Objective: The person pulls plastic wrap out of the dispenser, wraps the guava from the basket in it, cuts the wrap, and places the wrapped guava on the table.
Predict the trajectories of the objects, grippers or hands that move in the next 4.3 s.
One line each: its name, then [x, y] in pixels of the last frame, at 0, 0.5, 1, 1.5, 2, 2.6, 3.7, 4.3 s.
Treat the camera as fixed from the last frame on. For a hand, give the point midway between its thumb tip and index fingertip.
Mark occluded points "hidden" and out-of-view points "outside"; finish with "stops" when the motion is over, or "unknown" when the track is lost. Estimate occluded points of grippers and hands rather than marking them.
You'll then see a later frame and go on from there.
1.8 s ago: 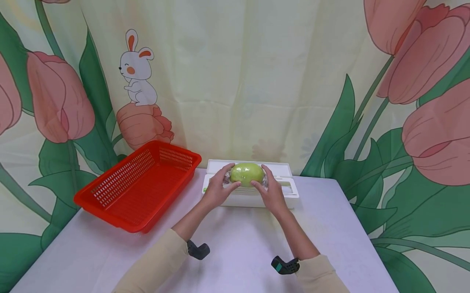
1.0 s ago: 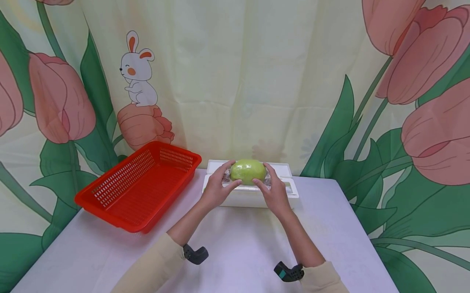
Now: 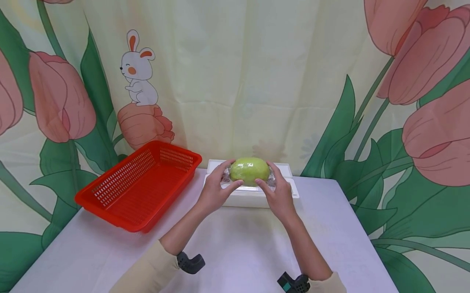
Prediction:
green guava: [250, 171] [251, 171] [248, 178] [248, 183] [247, 186] [247, 189] stops
clear plastic wrap: [250, 179] [251, 179] [248, 183] [248, 186] [247, 189] stops
left hand: [241, 172] [241, 172] [240, 176] [240, 180] [241, 187] [238, 187] [243, 191] [241, 189]
right hand: [263, 171] [265, 172] [259, 182] [259, 185] [259, 186] [255, 190] [256, 189] [256, 193]

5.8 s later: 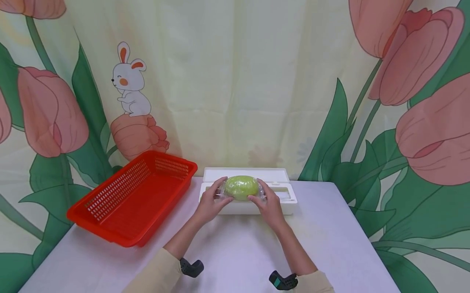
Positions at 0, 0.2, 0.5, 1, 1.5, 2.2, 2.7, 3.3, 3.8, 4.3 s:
green guava: [241, 187] [241, 187] [241, 185] [242, 182] [242, 181] [243, 179] [245, 178] [244, 178] [245, 180] [245, 184]
right hand: [255, 188] [255, 187] [255, 186] [256, 183] [257, 181] [258, 179] [261, 179] [261, 180] [262, 181] [257, 184]

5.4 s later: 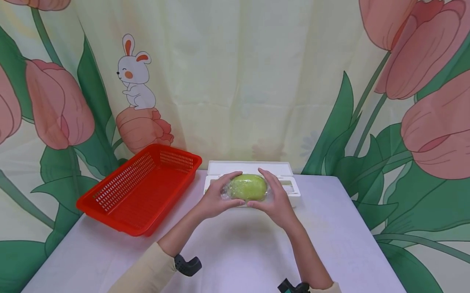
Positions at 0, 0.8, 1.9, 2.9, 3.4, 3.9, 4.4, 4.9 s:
green guava: [248, 187] [247, 190] [245, 189] [245, 183] [246, 180] [248, 176] [248, 173] [249, 172]
clear plastic wrap: [247, 190] [246, 191] [245, 190] [245, 185] [246, 182] [248, 180] stops
left hand: [246, 188] [244, 191] [240, 189] [236, 184] [237, 181] [238, 178] stops
right hand: [256, 186] [256, 188] [256, 189] [260, 184] [261, 180] [263, 177] [264, 174] [265, 173]

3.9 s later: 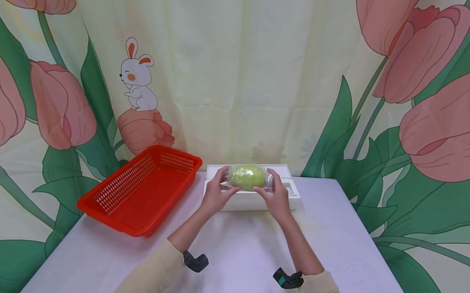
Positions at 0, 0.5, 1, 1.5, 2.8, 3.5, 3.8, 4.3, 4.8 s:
green guava: [248, 177] [248, 174] [249, 173] [250, 172] [251, 178] [247, 187] [247, 190] [245, 195] [246, 197]
clear plastic wrap: [248, 181] [248, 179] [249, 179] [250, 179] [251, 182] [247, 189] [247, 192] [245, 196] [246, 199]
left hand: [238, 179] [239, 176] [239, 175] [239, 176] [241, 180] [242, 184] [243, 188] [244, 194] [243, 199]
right hand: [263, 178] [264, 176] [265, 175] [266, 175] [268, 176] [256, 187] [257, 188] [254, 195] [254, 198]

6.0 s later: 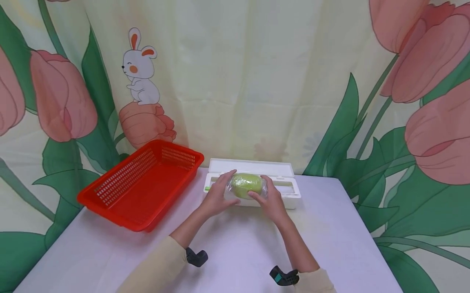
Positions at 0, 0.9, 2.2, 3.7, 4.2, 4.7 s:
green guava: [246, 185] [245, 179] [247, 175] [249, 173] stops
clear plastic wrap: [246, 187] [245, 182] [247, 180] [249, 178] stops
left hand: [240, 187] [237, 181] [238, 178] [239, 175] stops
right hand: [257, 184] [259, 182] [261, 179] [262, 176] stops

